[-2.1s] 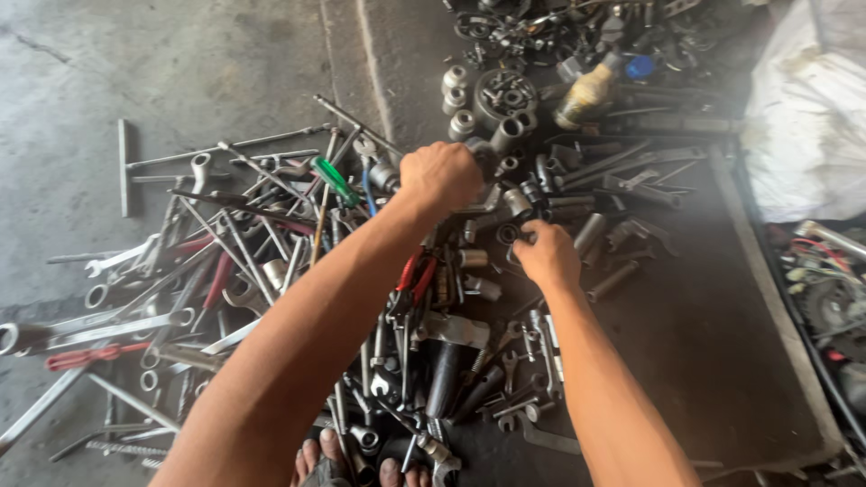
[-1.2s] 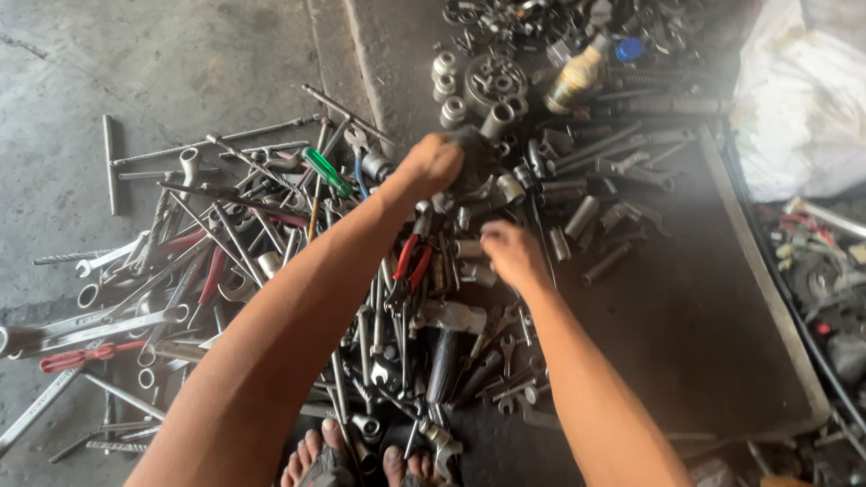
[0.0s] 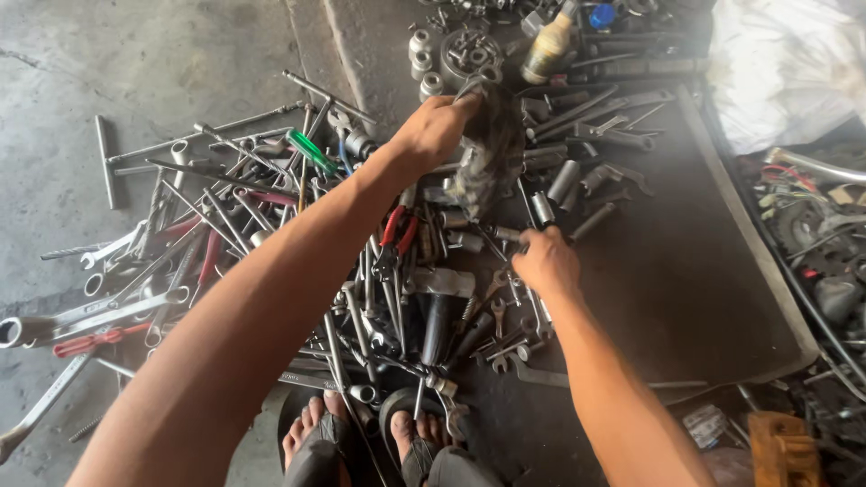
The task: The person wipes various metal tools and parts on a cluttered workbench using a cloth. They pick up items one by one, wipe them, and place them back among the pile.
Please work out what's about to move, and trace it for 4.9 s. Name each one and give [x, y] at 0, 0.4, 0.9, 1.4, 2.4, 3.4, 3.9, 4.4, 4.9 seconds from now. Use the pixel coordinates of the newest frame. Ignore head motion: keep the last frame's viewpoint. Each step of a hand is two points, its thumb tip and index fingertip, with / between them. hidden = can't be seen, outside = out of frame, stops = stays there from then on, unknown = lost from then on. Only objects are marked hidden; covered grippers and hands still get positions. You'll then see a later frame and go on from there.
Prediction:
dirty patterned cloth: [490, 149] [474, 152] [505, 179] [489, 181] [522, 193] [476, 217] [463, 226] [457, 247] [469, 239]
steel socket: hidden hidden [519, 187] [499, 183] hidden hidden hidden hidden [499, 171]
left hand: [468, 94]/[470, 119] [455, 98]/[459, 119] [512, 161]/[522, 146] [499, 165]/[500, 150] [534, 153]/[522, 129] [512, 178]/[511, 187] [512, 181]/[500, 177] [487, 145]/[472, 187] [508, 171]/[492, 168]
right hand: [518, 254]/[523, 235] [520, 275]/[516, 244] [529, 172]/[529, 162] [513, 166]/[498, 193] [529, 145]/[502, 172] [531, 153]/[530, 194] [509, 168]/[501, 204] [502, 166]/[494, 181] [527, 173]/[509, 175]

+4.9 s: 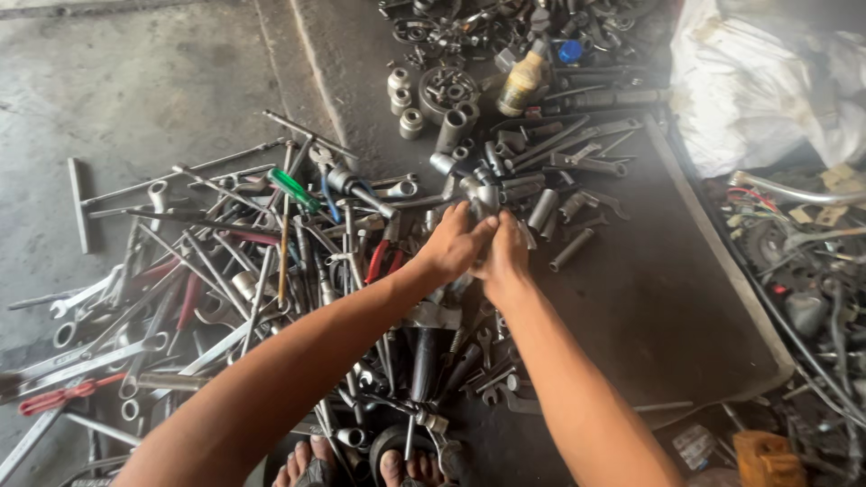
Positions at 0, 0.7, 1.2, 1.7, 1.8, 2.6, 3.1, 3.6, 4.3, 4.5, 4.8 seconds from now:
dirty patterned cloth: [457, 277] [436, 274] [426, 291] [458, 236] [454, 228] [476, 159] [508, 177] [509, 208] [478, 218] [465, 250] [449, 267]
steel socket: [484, 210] hidden hidden [530, 207] [548, 199] [516, 211] stops
dark open-end wrench: hidden hidden hidden hidden hidden hidden hidden [396, 226] [508, 145] [489, 159] [462, 147]
left hand: [493, 211]/[477, 207] [497, 207]/[474, 191] [470, 197]/[460, 207] [474, 132]/[459, 129] [474, 128]/[452, 139] [397, 142]/[389, 146] [520, 126]/[520, 128] [413, 283]/[424, 265] [477, 166]/[486, 160] [468, 175]/[481, 169] [448, 104]/[436, 118]
right hand: [511, 211]/[494, 212] [487, 201]/[476, 226] [487, 184]/[489, 206] [545, 206]/[527, 222] [572, 206]/[536, 211] [565, 136]/[567, 128] [535, 128]/[514, 116] [554, 172]/[541, 178] [518, 173]/[502, 177] [506, 193]/[486, 193] [472, 231]/[458, 243]

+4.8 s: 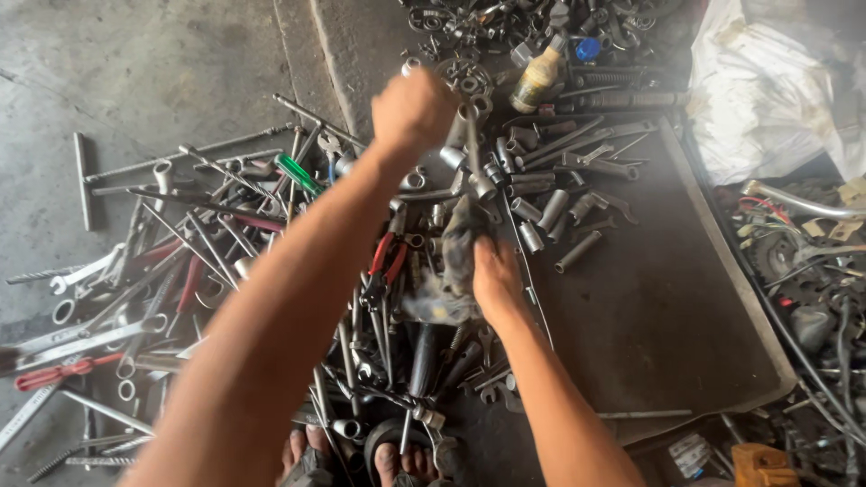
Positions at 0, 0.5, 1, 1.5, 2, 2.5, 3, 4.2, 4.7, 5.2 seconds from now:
dirty patterned cloth: [453, 264] [500, 215] [485, 248] [462, 257] [471, 270] [531, 225] [625, 138] [550, 194] [528, 206] [523, 185]
dark open-end wrench: [474, 142] [516, 158] [499, 176] [485, 190] [492, 202] hidden hidden hidden hidden hidden
stepped chrome socket: [455, 269] [455, 269] [455, 269] [455, 269] [455, 269] [455, 269] [455, 269] hidden [454, 241] hidden
left hand: [462, 97]/[449, 111] [490, 180]/[499, 164] [432, 157]/[419, 161] [458, 188]/[447, 193] [460, 194]/[462, 194] [414, 224]/[415, 220] [431, 255]/[432, 251] [457, 287]/[456, 267] [457, 242]/[430, 253] [495, 176]/[481, 157]
right hand: [479, 229]/[464, 240] [524, 173]/[511, 171] [523, 183]/[510, 183] [505, 200]/[488, 203] [504, 215]/[493, 218] [580, 165]/[565, 167] [670, 132]/[639, 107] [597, 194]/[562, 181] [564, 185]/[550, 191] [528, 181]/[509, 178]

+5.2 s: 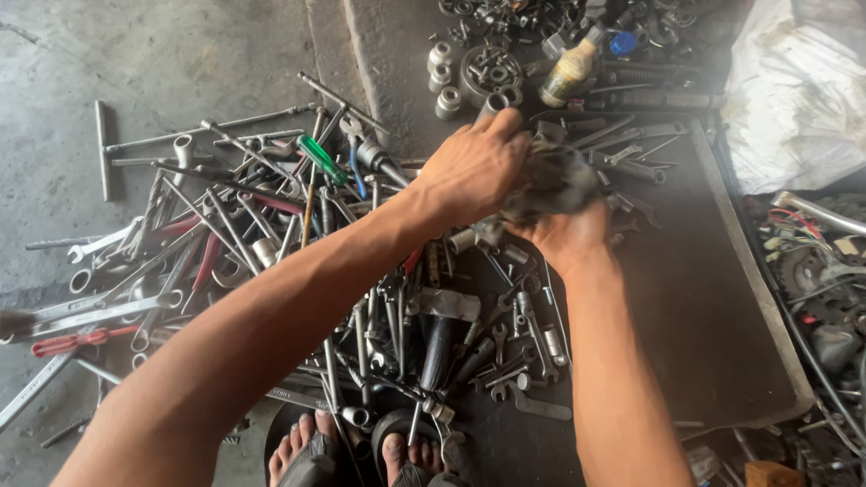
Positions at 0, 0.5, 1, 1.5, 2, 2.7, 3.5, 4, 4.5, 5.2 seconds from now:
dirty patterned cloth: [552, 183] [505, 241] [547, 194] [552, 208] [540, 227] [524, 202] [553, 198] [570, 202] [549, 217] [564, 194]
wide silver socket: hidden hidden hidden [508, 167] hidden hidden hidden [547, 192] [564, 182] [586, 170]
left hand: [525, 172]/[511, 151] [539, 194]/[525, 164] [534, 152]/[515, 181] [507, 112]/[495, 170] [507, 106]/[492, 153] [522, 170]/[499, 190] [534, 204]/[534, 160] [549, 211]/[552, 176] [531, 207]/[522, 199] [449, 263]/[454, 247]
right hand: [558, 179]/[538, 175] [551, 172]/[513, 175] [558, 173]/[554, 167] [620, 187]/[581, 171] [586, 181]/[552, 163] [549, 172]/[522, 166] [573, 169]/[532, 157] [585, 174]/[551, 168] [561, 197]/[542, 191] [606, 154]/[599, 160]

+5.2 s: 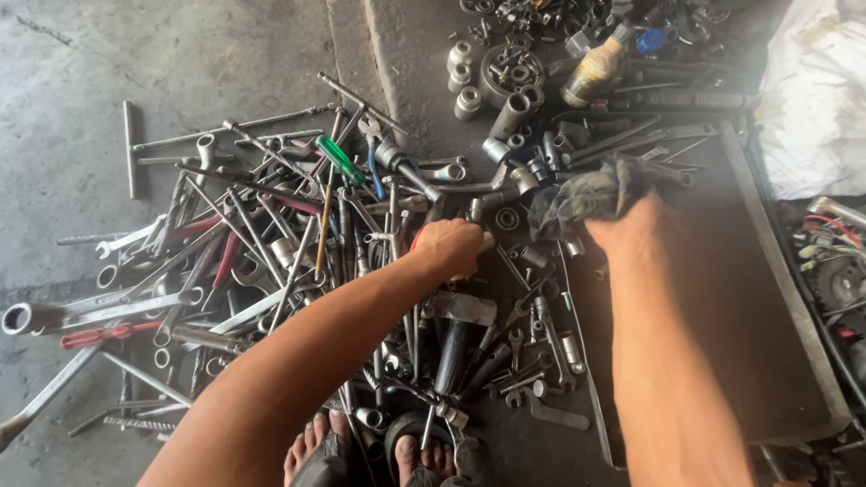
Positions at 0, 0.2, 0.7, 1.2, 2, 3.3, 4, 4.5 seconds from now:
dirty patterned cloth: [585, 198] [599, 210] [627, 226] [626, 233] [494, 244] [510, 226] [507, 255] [495, 257]
left hand: [465, 266]/[471, 250] [473, 284]/[470, 267] [492, 261]/[502, 245] [517, 269]/[515, 268] [491, 208]/[492, 202] [527, 166]/[519, 162] [528, 190]/[520, 196] [480, 179]/[472, 181]
right hand: [630, 157]/[622, 162] [644, 180]/[629, 183] [699, 195]/[644, 197] [697, 199]/[641, 204] [518, 206]/[507, 203] [547, 177]/[525, 184] [537, 206]/[526, 212] [531, 220]/[519, 225]

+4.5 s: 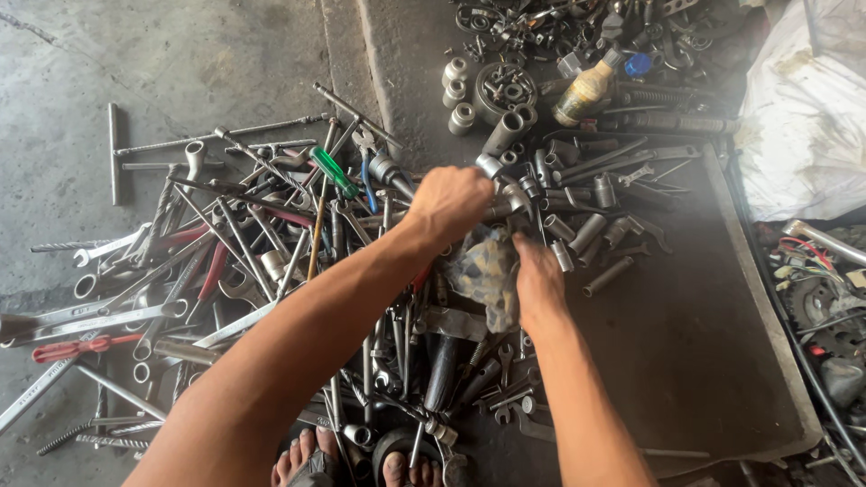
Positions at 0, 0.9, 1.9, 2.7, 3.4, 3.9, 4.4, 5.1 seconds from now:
dirty patterned cloth: [487, 273] [588, 234] [519, 247] [536, 231] [499, 280] [525, 256] [520, 268] [531, 262]
bent socket wrench: [498, 211] [499, 212] [519, 204] [550, 183] [523, 221] hidden hidden hidden
left hand: [475, 197]/[467, 198] [503, 206]/[506, 205] [497, 209]/[513, 198] [521, 204]/[519, 206] [512, 190]/[514, 188] [523, 216]/[536, 217] [505, 209]/[503, 206] [494, 237]/[488, 241]
right hand: [524, 238]/[511, 242] [643, 189]/[622, 190] [558, 209]/[534, 202] [544, 231]/[547, 220] [519, 256]/[506, 266] [552, 220]/[531, 214] [550, 240]/[533, 237] [578, 228]/[568, 225]

